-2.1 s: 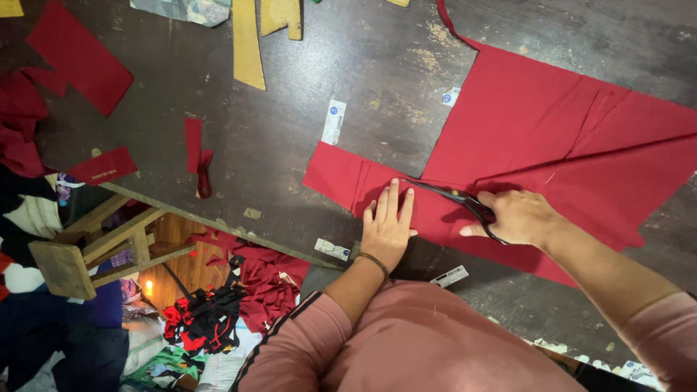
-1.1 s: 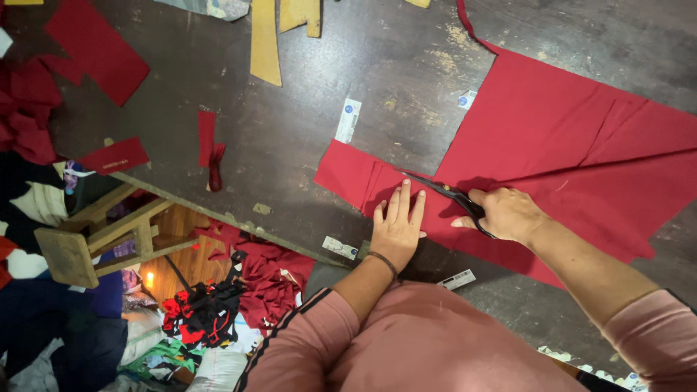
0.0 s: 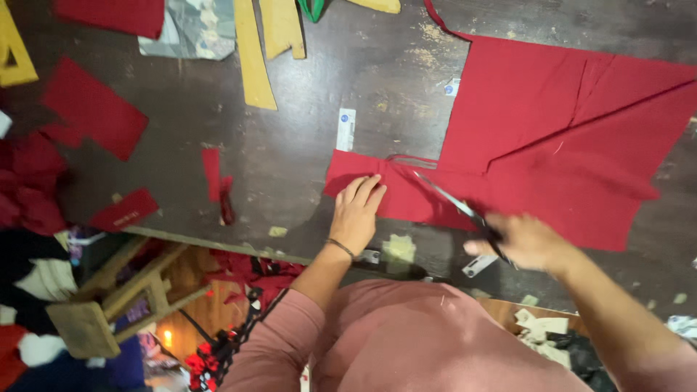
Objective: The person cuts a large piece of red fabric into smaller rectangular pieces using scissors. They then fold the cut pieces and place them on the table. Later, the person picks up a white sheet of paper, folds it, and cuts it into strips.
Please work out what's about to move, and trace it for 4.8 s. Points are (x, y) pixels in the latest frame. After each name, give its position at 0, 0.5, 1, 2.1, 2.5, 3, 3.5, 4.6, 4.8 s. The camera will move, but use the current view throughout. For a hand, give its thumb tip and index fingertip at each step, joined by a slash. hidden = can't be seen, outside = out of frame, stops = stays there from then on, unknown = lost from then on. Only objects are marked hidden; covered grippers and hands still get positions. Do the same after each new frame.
black-handled scissors: (470, 213) (377, 260) (367, 261) (372, 244) (373, 230) (375, 217) (386, 261) (414, 210) (401, 222)
small red fabric square: (351, 171) (351, 171) (351, 171) (351, 171) (351, 171) (351, 171) (314, 135) (304, 143) (304, 143)
red fabric rectangle: (430, 198) (430, 198) (430, 198) (430, 198) (430, 198) (430, 198) (430, 198) (323, 227) (281, 248)
left hand: (380, 206)/(387, 190) (353, 218)/(371, 211) (349, 224)/(366, 212) (348, 229)/(364, 215) (348, 228)/(364, 214) (347, 228)/(362, 214) (372, 186)/(368, 172) (303, 233)/(301, 213) (258, 244)/(271, 226)
right hand: (464, 252)/(488, 247) (364, 280)/(365, 290) (348, 273)/(355, 286) (355, 258)/(363, 272) (354, 247)/(362, 260) (357, 231)/(364, 247) (375, 286)/(395, 288) (394, 255)/(401, 218) (309, 262)/(301, 215)

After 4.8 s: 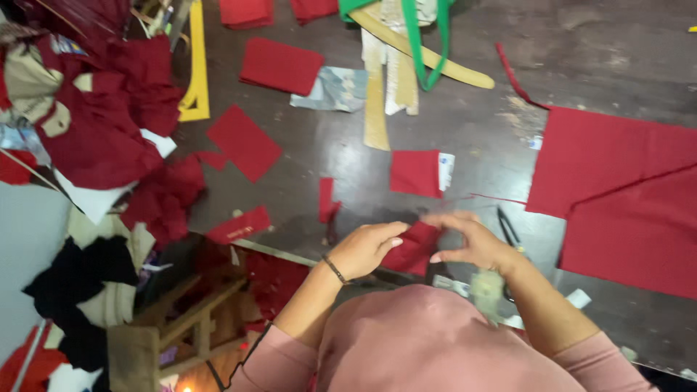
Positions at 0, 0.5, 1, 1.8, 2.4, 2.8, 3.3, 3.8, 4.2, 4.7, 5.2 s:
red fabric rectangle: (412, 248) (320, 183) (336, 173) (328, 164) (317, 159) (314, 159) (339, 163) (339, 182) (347, 216) (372, 235) (377, 235)
red fabric rectangle: (244, 143) (244, 143) (244, 143) (269, 148) (293, 182) (260, 175) (278, 193) (287, 202) (322, 234) (346, 247) (348, 248)
left hand: (398, 239)/(407, 227) (288, 186)/(286, 173) (265, 176)/(256, 165) (268, 168)/(258, 169) (291, 195)/(289, 193) (283, 193)/(287, 196) (270, 197)/(271, 191) (287, 203)/(287, 191) (319, 232)/(315, 213) (345, 247)/(335, 226) (344, 249)/(336, 229)
right hand: (433, 266)/(429, 223) (355, 193)/(357, 190) (374, 180)/(382, 173) (321, 195)/(323, 182) (326, 150)/(318, 142) (270, 195)/(262, 188) (343, 182)/(343, 174) (352, 180)/(355, 165) (361, 213)/(362, 189) (385, 230)/(385, 202) (389, 230)/(388, 202)

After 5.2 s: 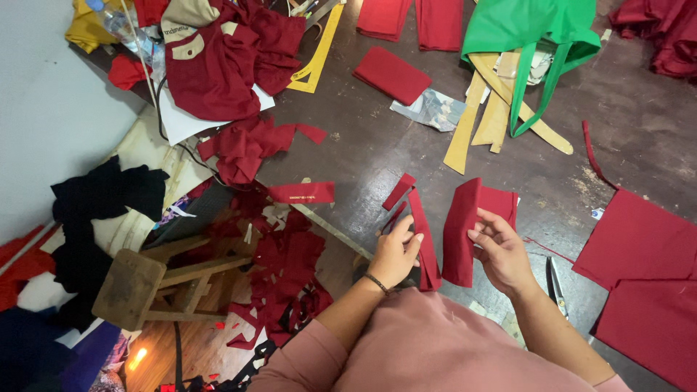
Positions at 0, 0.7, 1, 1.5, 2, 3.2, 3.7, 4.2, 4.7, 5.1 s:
red fabric rectangle: (461, 233) (464, 230) (462, 229) (432, 230) (392, 170) (407, 60) hidden hidden hidden hidden
red fabric rectangle: (424, 238) (426, 236) (426, 235) (419, 229) (391, 176) (406, 69) hidden hidden hidden hidden
folded red fabric stack: (392, 75) (392, 75) (392, 75) (392, 75) (392, 75) (408, 64) (396, 41) (382, 14) (382, 14) hidden
stack of red fabric rectangles: (382, 17) (382, 17) (382, 17) (382, 17) (382, 17) (387, 9) (382, 14) (381, 47) (374, 47) (384, 60)
stack of red fabric rectangles: (439, 24) (439, 24) (439, 24) (439, 24) (439, 24) (439, 24) (439, 24) (439, 2) (383, 40) (381, 39)
left hand: (419, 238)/(413, 220) (422, 235)/(416, 216) (423, 235)/(416, 215) (423, 232)/(419, 216) (385, 195)/(393, 175) (373, 32)/(363, 27) (376, 67)/(369, 67) (375, 75)/(369, 82) (367, 67)/(372, 82) (346, 123)/(349, 117)
right hand: (471, 233)/(477, 209) (472, 231)/(479, 207) (469, 232)/(476, 208) (434, 236)/(429, 214) (394, 196)/(395, 174) (411, 70)/(412, 60) (388, 18)/(398, 6) (432, 45)/(431, 34) (374, 89)/(381, 68) (396, 84)/(388, 66)

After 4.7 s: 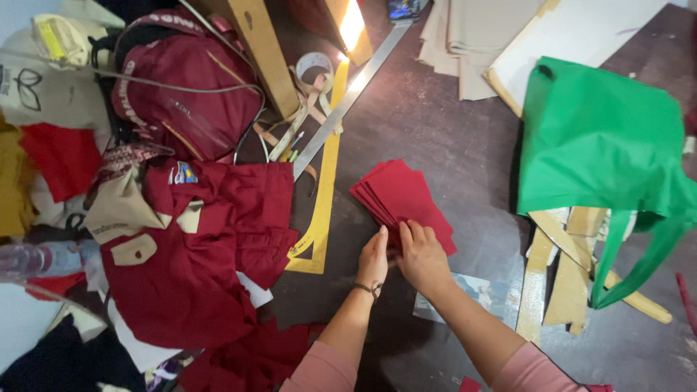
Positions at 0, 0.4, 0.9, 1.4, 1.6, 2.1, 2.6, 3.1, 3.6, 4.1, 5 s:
stack of red fabric rectangles: (392, 201) (411, 219) stops
stack of red fabric rectangles: (406, 199) (414, 211) stops
short red fabric scrap: (469, 385) (469, 385) outside outside outside stops
beige fabric strip: hidden hidden hidden (275, 319) (275, 319) (275, 319) (275, 319) (277, 312) outside outside outside
left hand: (387, 228)/(394, 236) (382, 345)/(384, 332) outside outside outside outside outside outside outside outside outside
right hand: (400, 254)/(404, 224) (436, 263)/(422, 242) outside outside outside outside outside (275, 331)/(281, 309) outside outside outside

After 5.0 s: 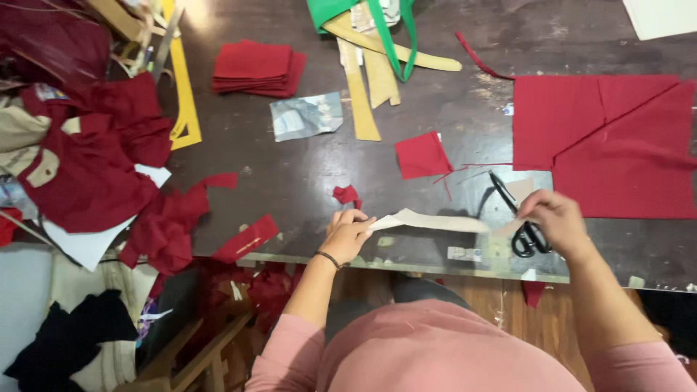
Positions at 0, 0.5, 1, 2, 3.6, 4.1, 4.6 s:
beige fabric strip: (441, 222) (436, 233) (446, 217) (373, 263) (404, 289) stops
left hand: (369, 232)/(376, 221) (379, 252)/(380, 251) (406, 256)/(402, 255) (385, 304)/(392, 293) unknown
right hand: (528, 213)/(523, 216) (457, 229)/(459, 214) (506, 221)/(511, 217) (374, 365)/(380, 360) outside outside outside

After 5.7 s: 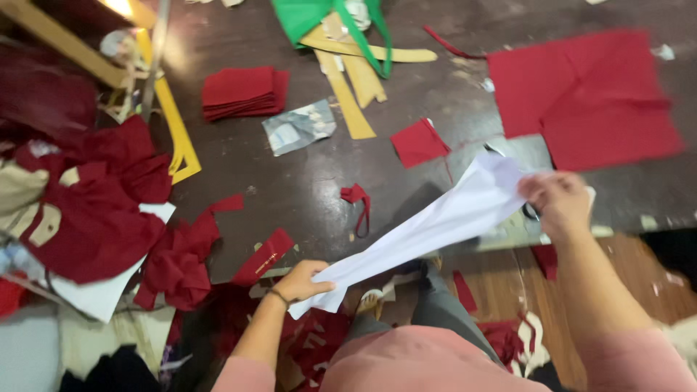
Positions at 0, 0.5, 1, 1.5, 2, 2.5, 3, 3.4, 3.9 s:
small red fabric square: (419, 143) (469, 110) (475, 111) stops
short red fabric scrap: (352, 194) (352, 194) (430, 97) (468, 69) stops
white sheet: (425, 231) (379, 221) (381, 207) (371, 214) (350, 211) (422, 197) (456, 194) (389, 156) (379, 205)
left hand: (334, 286)/(333, 280) (325, 309)/(307, 292) (308, 267)/(314, 273) (280, 238)/(282, 233) (349, 215)/(363, 205) (334, 207)/(335, 205) (413, 192)/(420, 189) (342, 178)/(345, 175) (318, 175)/(314, 171)
right hand: (535, 181)/(532, 184) (442, 139)/(445, 128) (411, 154)/(404, 146) (446, 176)/(446, 161) (357, 227)/(353, 219) (465, 190)/(471, 181) (481, 167)/(477, 143) (452, 189)/(457, 174) (454, 184)/(456, 180)

